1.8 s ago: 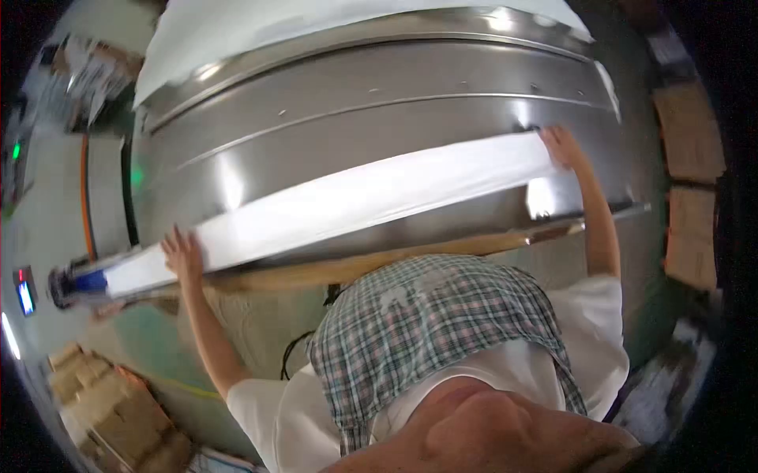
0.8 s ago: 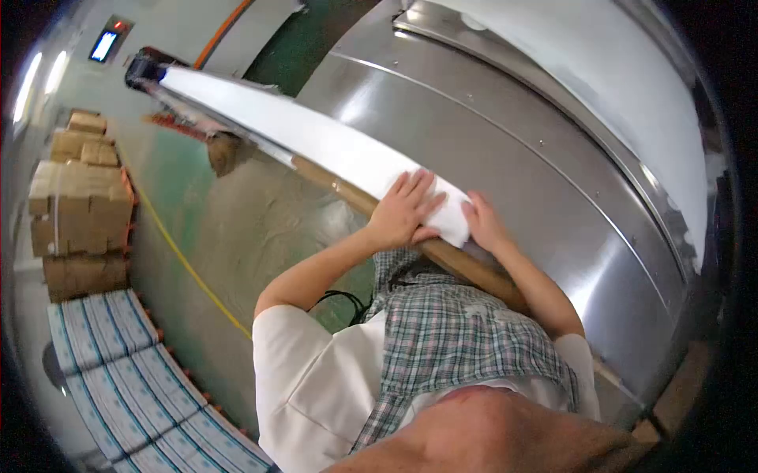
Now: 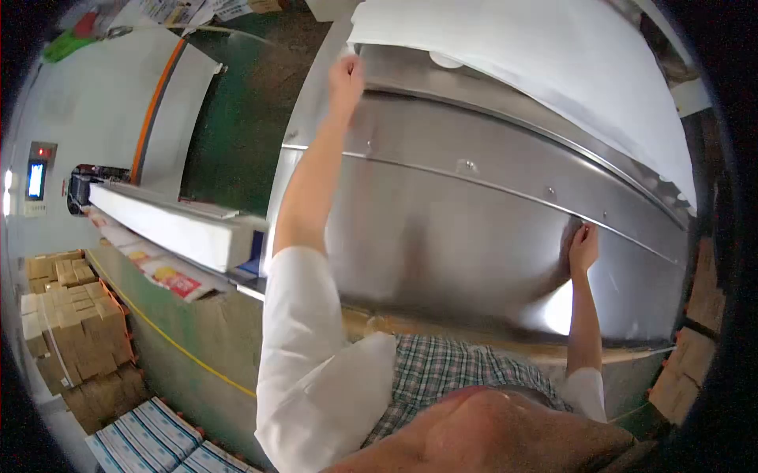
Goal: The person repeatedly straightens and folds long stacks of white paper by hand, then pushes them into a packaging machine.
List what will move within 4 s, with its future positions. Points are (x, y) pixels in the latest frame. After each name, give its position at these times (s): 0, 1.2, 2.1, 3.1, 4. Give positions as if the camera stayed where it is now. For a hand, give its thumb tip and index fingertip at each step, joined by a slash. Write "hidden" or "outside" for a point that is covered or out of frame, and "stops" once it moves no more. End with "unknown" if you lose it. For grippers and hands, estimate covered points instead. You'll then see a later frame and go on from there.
long white paper stack: (539, 65) (518, 75) (565, 104) (633, 147) (650, 190)
left hand: (359, 64)/(356, 62) (394, 32)/(376, 36) (467, 95)/(460, 57) (408, 83)/(414, 53) (394, 51)/(404, 11)
right hand: (585, 228)/(586, 226) (584, 227)/(587, 225) (495, 62)/(504, 61) (676, 199)/(677, 172) (704, 244)/(711, 228)

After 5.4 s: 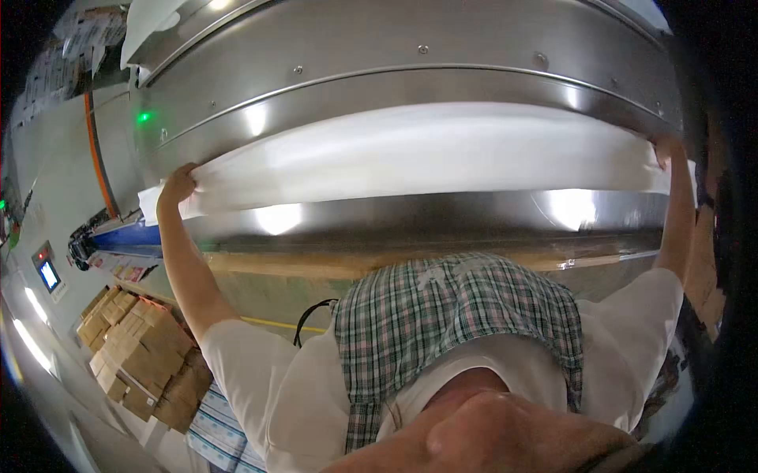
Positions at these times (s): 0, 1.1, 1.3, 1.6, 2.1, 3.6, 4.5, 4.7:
long white paper stack: (426, 150) (264, 199) (232, 204) (227, 192) (244, 198) (440, 147) (341, 168) (276, 212)
left hand: (189, 182)/(196, 168) (260, 241)/(243, 220) (212, 218)/(199, 202) (158, 212)/(148, 203) (180, 174)/(180, 175) (191, 184)/(189, 182) (194, 190)/(186, 184) (219, 217)/(196, 202)
right hand: (665, 171)/(655, 143) (264, 201)/(259, 197) (257, 226)/(249, 230) (241, 213)/(228, 214) (230, 213)/(215, 210) (655, 146)/(657, 143) (617, 115)/(614, 105) (580, 159)/(576, 137)

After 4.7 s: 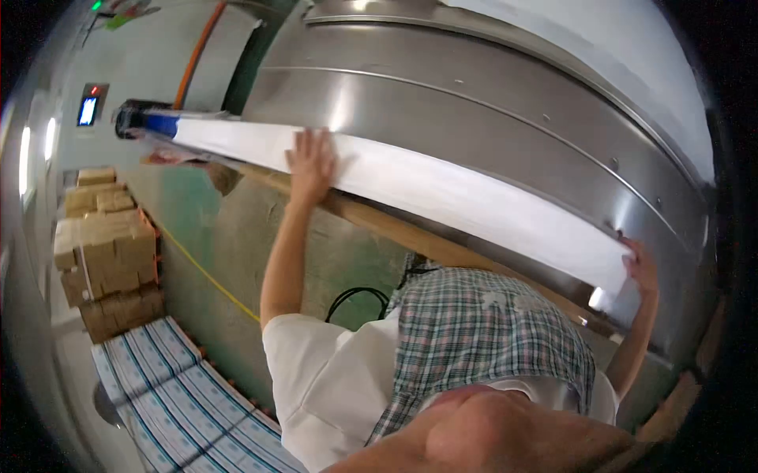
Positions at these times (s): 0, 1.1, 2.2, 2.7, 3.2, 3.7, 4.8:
long white paper stack: (397, 180) (148, 117) (148, 117) (148, 117) (148, 117) (148, 117) hidden
long white paper stack: hidden hidden (525, 8) (525, 8) (525, 8) outside outside
left hand: (332, 157)/(323, 130) (306, 188)/(313, 167) (106, 236)/(109, 237) (188, 26)/(211, 9) outside outside outside
right hand: (623, 257)/(624, 244) (429, 139)/(437, 128) (516, 147)/(523, 139) (516, 146)/(521, 136) (519, 143)/(524, 128) (519, 143)/(527, 130) (520, 138)/(524, 124)

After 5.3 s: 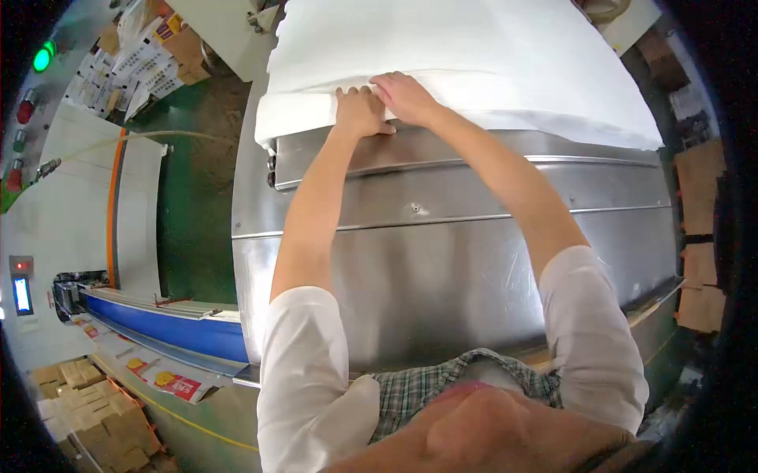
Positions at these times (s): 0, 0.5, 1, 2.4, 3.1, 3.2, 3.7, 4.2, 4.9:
long white paper stack: (450, 103) (487, 101) (556, 109) (620, 217) (577, 298) (574, 293) (547, 269) (576, 269) (582, 276)
left hand: (388, 133)/(379, 94) (387, 131)/(370, 85) (368, 142)/(358, 95) (335, 235)/(337, 185) (353, 349)/(346, 318) (348, 349)/(343, 313) (360, 264)/(360, 251) (557, 305)/(563, 290) (540, 331)/(551, 304)
right hand: (382, 88)/(376, 79) (509, 89)/(512, 82) (624, 139)/(611, 108) (686, 210)/(687, 195) (664, 266)/(663, 251) (664, 265)/(663, 248) (660, 239)/(653, 231) (595, 240)/(587, 216) (537, 290)/(528, 258)

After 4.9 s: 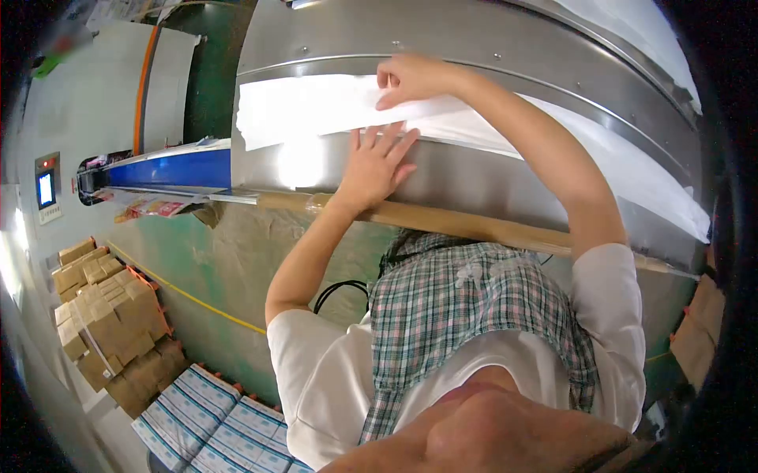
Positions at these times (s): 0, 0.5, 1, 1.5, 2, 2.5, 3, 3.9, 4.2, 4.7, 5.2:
long white paper stack: (462, 117) (389, 106) (383, 105) (434, 106) (469, 135) (559, 136) (565, 132) (523, 176) (515, 178) (417, 160) (371, 153)
left hand: (411, 165)/(414, 132) (277, 120)/(272, 111) (247, 116)/(248, 105) (301, 74)/(295, 75) (215, 135)/(210, 135) (354, 98)/(337, 100) (383, 98)/(363, 99) (569, 189)/(558, 162) (562, 191)/(558, 157) (555, 182)/(542, 151) (491, 149)/(468, 137)
right hand: (385, 107)/(389, 85) (350, 118)/(344, 114) (343, 118)/(336, 113) (360, 115)/(354, 110) (598, 149)/(603, 135) (677, 179)/(681, 175) (673, 167)/(674, 157) (602, 178)/(590, 173) (602, 169)/(602, 185) (616, 199)/(607, 176) (583, 173)/(576, 155)

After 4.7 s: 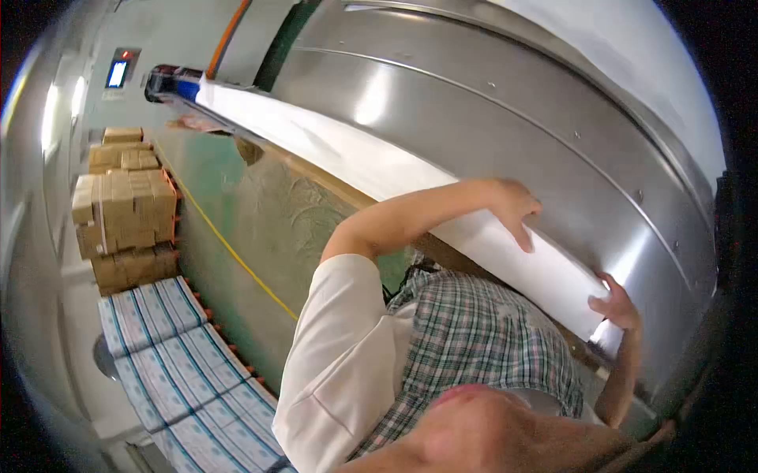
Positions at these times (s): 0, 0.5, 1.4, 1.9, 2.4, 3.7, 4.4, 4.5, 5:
long white paper stack: (397, 175) (359, 155) (321, 133) (318, 137) (322, 146) (318, 144) (277, 122) (266, 115) (235, 112)
left hand: (521, 250)/(530, 215) (463, 189)/(450, 171) (245, 82)/(228, 79) (245, 75)/(235, 69) (210, 83)/(210, 86) (199, 89)/(195, 92) (256, 91)/(253, 81) (265, 96)/(261, 86) (264, 103)/(262, 99)
right hand: (593, 302)/(599, 273) (564, 256)/(572, 236) unknown

